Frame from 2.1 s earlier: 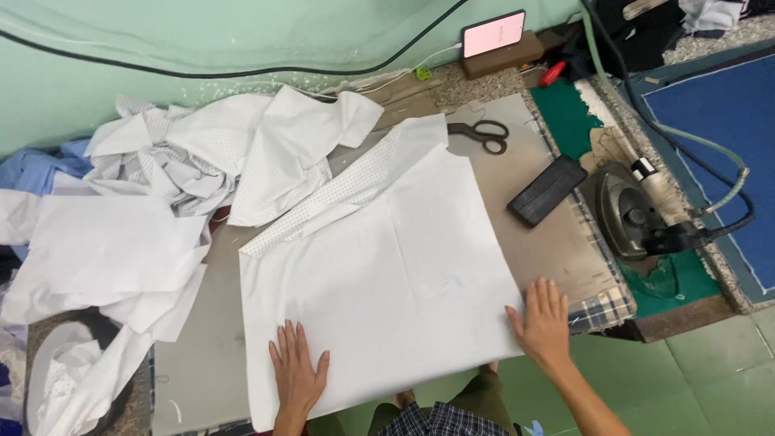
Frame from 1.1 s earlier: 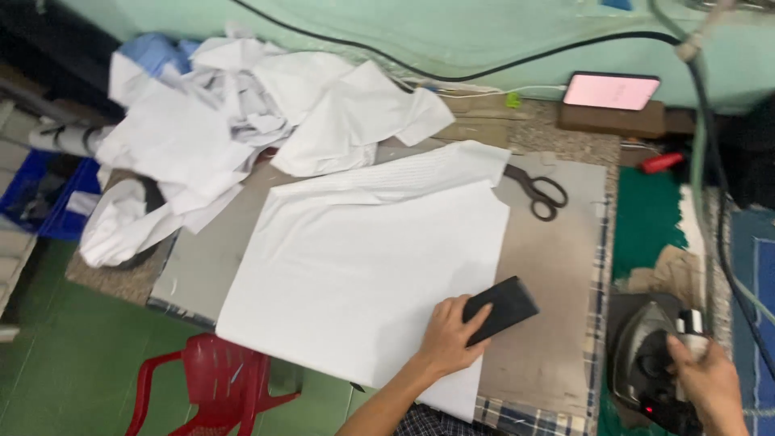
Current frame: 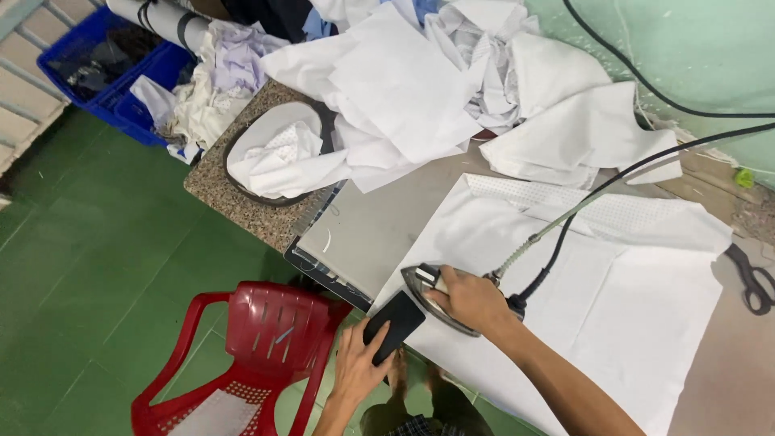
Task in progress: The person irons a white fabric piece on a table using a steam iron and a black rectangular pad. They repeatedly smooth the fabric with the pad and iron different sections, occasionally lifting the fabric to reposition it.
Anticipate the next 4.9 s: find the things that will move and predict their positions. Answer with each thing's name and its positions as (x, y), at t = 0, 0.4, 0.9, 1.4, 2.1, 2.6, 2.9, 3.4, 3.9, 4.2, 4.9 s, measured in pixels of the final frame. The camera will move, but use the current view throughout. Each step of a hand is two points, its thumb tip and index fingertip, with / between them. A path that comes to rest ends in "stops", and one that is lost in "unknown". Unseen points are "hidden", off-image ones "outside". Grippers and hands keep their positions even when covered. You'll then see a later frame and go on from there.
black rectangular pad: (392, 325) (441, 300) (447, 290) (450, 294) (512, 263) (521, 258) stops
steam iron: (451, 299) (448, 242) (444, 222) (449, 224) (594, 342) (614, 346) (615, 347) (618, 348) (636, 361) stops
left hand: (391, 349)/(389, 323) (430, 324)/(439, 296) (444, 310)/(442, 282) (444, 314)/(443, 286) (505, 282)/(511, 255) (517, 279)/(520, 250) stops
right hand: (428, 294)/(448, 276) (419, 242)/(439, 225) (416, 222)/(438, 209) (417, 216)/(440, 208) (595, 308)/(603, 328) (618, 318)/(624, 330) (620, 317)/(623, 335) (621, 317)/(626, 336) (645, 328)/(650, 350) stops

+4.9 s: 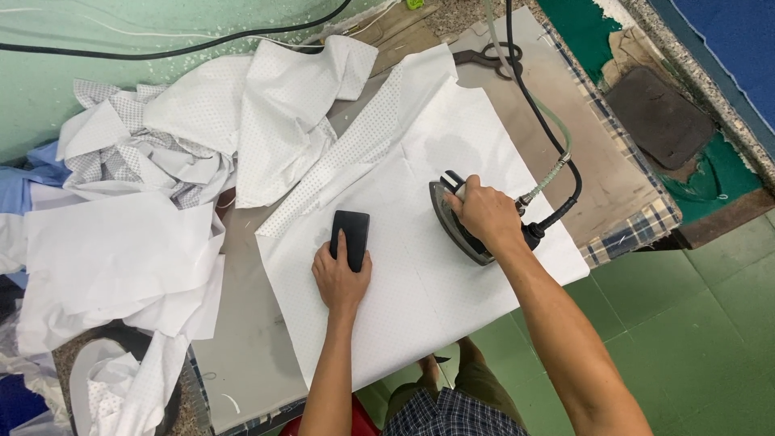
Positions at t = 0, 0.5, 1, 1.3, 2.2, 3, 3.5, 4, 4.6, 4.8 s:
black rectangular pad: (349, 241) (348, 240) (349, 241) (349, 242) (459, 218) stops
steam iron: (469, 222) (468, 222) (469, 222) (472, 222) (580, 133) stops
left hand: (365, 254)/(342, 234) (365, 254)/(342, 233) (364, 253)/(342, 233) (364, 255)/(342, 233) (474, 234)/(452, 211) stops
right hand: (448, 196)/(471, 200) (447, 197)/(472, 200) (446, 197)/(471, 200) (451, 196)/(472, 200) (601, 157)/(599, 117) (559, 115)/(575, 105) (568, 111)/(580, 103) stops

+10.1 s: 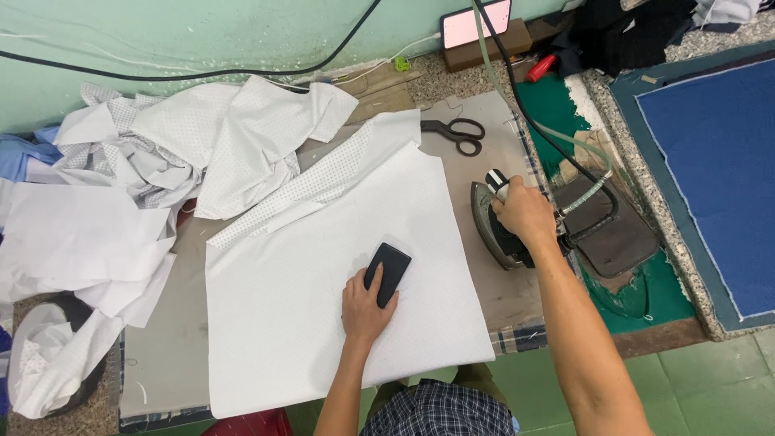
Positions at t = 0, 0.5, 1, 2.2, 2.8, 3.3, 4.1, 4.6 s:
black rectangular pad: (385, 274) (386, 273) (385, 273) (386, 273) (387, 273) (359, 286) (291, 321) (290, 321)
steam iron: (505, 224) (505, 223) (505, 223) (506, 223) (506, 224) (507, 220) (435, 324) (437, 329)
left hand: (396, 291)/(381, 263) (396, 291)/(381, 263) (395, 291)/(382, 263) (397, 290)/(382, 263) (397, 291)/(382, 264) (370, 302)/(352, 276) (310, 327)/(283, 317) (310, 327)/(283, 316)
right hand: (497, 202)/(513, 192) (496, 202)/(514, 193) (497, 202)/(514, 191) (498, 202)/(515, 193) (497, 203)/(515, 189) (532, 257)/(530, 212) (414, 307)/(431, 287) (416, 314)/(437, 304)

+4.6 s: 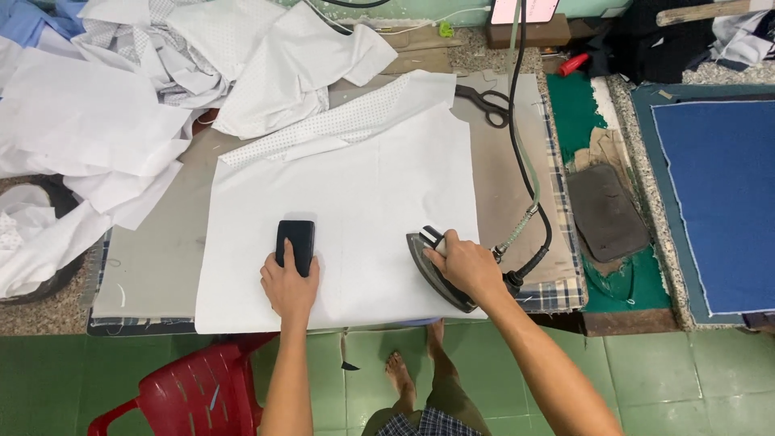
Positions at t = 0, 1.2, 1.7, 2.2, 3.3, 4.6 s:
black rectangular pad: (294, 248) (295, 248) (295, 248) (298, 250) (469, 267) (470, 268)
steam iron: (447, 271) (448, 271) (448, 271) (451, 270) (460, 186) (462, 185)
left hand: (312, 258)/(287, 243) (312, 258)/(288, 243) (313, 258)/(287, 243) (319, 266)/(294, 247) (483, 284)/(464, 259) (483, 283)/(466, 258)
right hand: (430, 252)/(449, 249) (430, 254)/(448, 248) (430, 255)/(449, 247) (430, 254)/(448, 249) (432, 170)/(452, 170) (431, 172)/(452, 169)

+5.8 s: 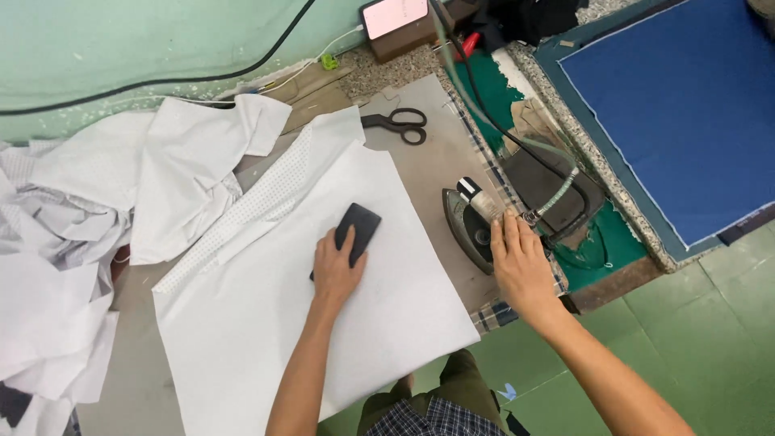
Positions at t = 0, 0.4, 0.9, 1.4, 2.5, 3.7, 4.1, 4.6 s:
black rectangular pad: (354, 234) (309, 254) (309, 253) (308, 254) (308, 253) (240, 332) (234, 324) (235, 309)
steam iron: (476, 228) (479, 230) (476, 230) (475, 230) (476, 230) (430, 229) (335, 272) (369, 244)
left hand: (363, 254)/(351, 228) (322, 268)/(306, 246) (322, 268)/(305, 246) (322, 268)/(306, 247) (322, 268)/(306, 247) (263, 338)/(236, 327) (254, 328)/(227, 318) (258, 312)/(228, 302)
right hand: (495, 255)/(497, 221) (472, 217)/(491, 198) (474, 216)/(492, 197) (473, 214)/(492, 197) (473, 215)/(492, 198) (408, 219)/(424, 200) (308, 267)/(326, 254) (344, 231)/(366, 231)

